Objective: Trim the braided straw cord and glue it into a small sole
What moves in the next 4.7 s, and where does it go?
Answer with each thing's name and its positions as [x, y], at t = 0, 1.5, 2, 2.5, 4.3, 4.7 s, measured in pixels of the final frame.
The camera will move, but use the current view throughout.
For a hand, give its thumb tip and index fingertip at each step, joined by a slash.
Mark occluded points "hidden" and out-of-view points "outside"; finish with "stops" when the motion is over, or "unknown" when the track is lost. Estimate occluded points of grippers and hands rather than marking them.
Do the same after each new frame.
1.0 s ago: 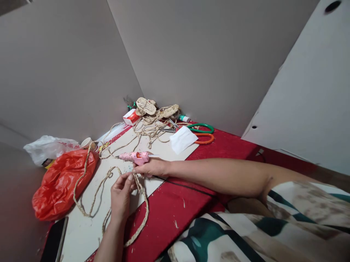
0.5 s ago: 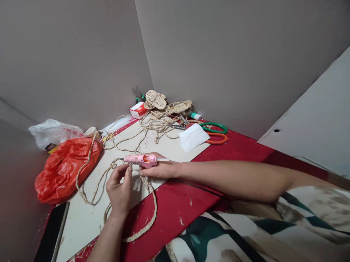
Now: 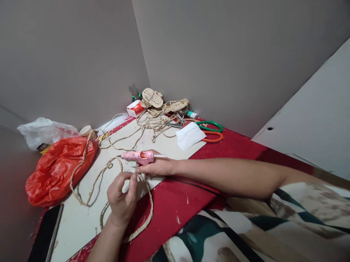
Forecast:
pink hot glue gun: [140, 156] [151, 143] [150, 143] [155, 135] [155, 133] [155, 129]
braided straw cord: [151, 206] [144, 216] [146, 206] [150, 186] [152, 185] [164, 172]
right hand: [138, 172]/[127, 164] [139, 152]/[145, 155] [139, 152]/[145, 154] [145, 141]/[148, 149] [146, 140]/[148, 144] [146, 137]/[149, 142]

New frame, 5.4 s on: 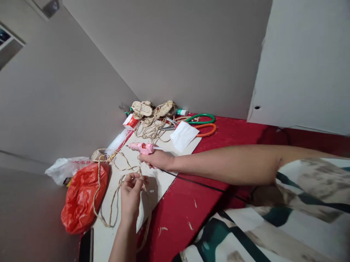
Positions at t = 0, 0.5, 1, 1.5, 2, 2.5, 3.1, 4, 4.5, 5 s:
pink hot glue gun: [143, 148] [140, 161] [145, 154] [147, 154] [147, 155] [147, 159] [147, 161] [146, 161] [145, 160] [142, 158]
braided straw cord: [148, 211] [150, 217] [147, 203] [150, 227] [151, 225] [151, 228] [152, 228] [165, 242] [178, 236] [172, 232]
left hand: [144, 176]/[141, 177] [144, 181]/[140, 181] [138, 200]/[139, 195] outside outside outside outside outside outside [119, 241]/[117, 230]
right hand: [139, 159]/[142, 162] [135, 175]/[128, 168] [138, 164]/[144, 164] [141, 163]/[145, 164] [142, 166]/[146, 166] [141, 170]/[145, 169] [141, 172]/[145, 171] [141, 173]/[144, 169] [141, 171]/[145, 170] [137, 171]/[141, 171]

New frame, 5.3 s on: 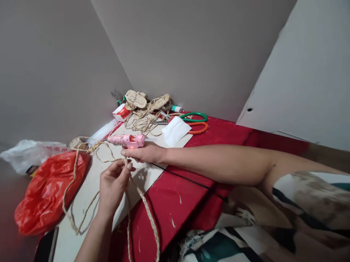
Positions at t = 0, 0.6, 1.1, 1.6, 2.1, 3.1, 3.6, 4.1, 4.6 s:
pink hot glue gun: [129, 140] [133, 142] [131, 147] [135, 152] [140, 157] [141, 156] [142, 156] stops
braided straw cord: [150, 216] [146, 198] [143, 203] [142, 190] [140, 181] [144, 181] [145, 184] [145, 186] [146, 187]
left hand: [132, 165]/[130, 164] [132, 162]/[138, 161] [128, 164]/[133, 165] [121, 162]/[124, 161] [121, 162]/[122, 159] [124, 162]/[126, 161] stops
right hand: [123, 155]/[122, 158] [127, 153]/[123, 147] [122, 158]/[118, 148] unknown

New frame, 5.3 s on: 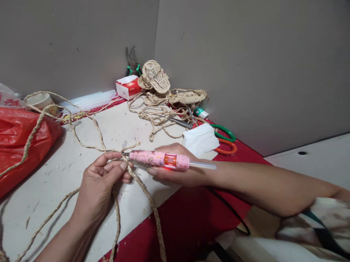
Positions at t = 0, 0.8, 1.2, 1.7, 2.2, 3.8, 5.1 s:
pink hot glue gun: [160, 159] [161, 159] [162, 160] [162, 159] [162, 159] hidden [178, 109]
braided straw cord: [155, 212] [154, 211] [154, 211] [152, 207] [152, 208] [141, 207] [141, 207]
left hand: [127, 162]/[122, 156] [127, 163]/[122, 155] [126, 162]/[121, 155] [126, 163]/[122, 156] [126, 163]/[122, 156] [131, 174]/[124, 160] [139, 182]/[135, 194]
right hand: [149, 172]/[134, 159] [150, 172]/[134, 160] [150, 172]/[141, 167] unknown

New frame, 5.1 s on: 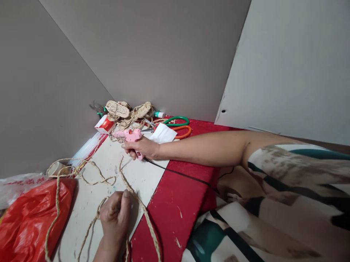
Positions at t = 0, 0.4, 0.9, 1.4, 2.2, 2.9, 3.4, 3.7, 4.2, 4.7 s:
pink hot glue gun: [130, 135] [126, 143] [125, 145] [124, 146] [125, 154] [126, 156] [121, 168] [119, 174] [120, 164] [121, 159]
braided straw cord: [148, 220] [148, 220] [116, 251] [105, 224] [99, 219] stops
left hand: [127, 195]/[129, 205] [135, 195]/[136, 196] [114, 188]/[110, 176] [146, 202]/[138, 177] outside outside unknown
right hand: [121, 146]/[128, 150] [120, 155]/[128, 158] [119, 158]/[129, 161] [120, 159]/[128, 163] [122, 167]/[129, 170] [124, 170]/[119, 169] [124, 182]/[125, 178] [125, 186]/[124, 176] [122, 172]/[125, 161] [122, 168]/[126, 157]

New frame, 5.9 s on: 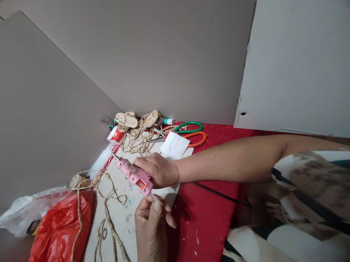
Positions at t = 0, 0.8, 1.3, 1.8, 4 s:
pink hot glue gun: [135, 175] [137, 167] [143, 178] hidden [143, 171]
braided straw cord: [115, 235] [118, 251] [118, 251] [120, 250] [118, 234]
left hand: [157, 200]/[162, 205] [111, 212]/[114, 217] [119, 203]/[118, 203] [119, 206]/[119, 209] [102, 202]/[97, 186]
right hand: [136, 184]/[141, 173] [135, 180]/[142, 185] [142, 194]/[138, 196] unknown

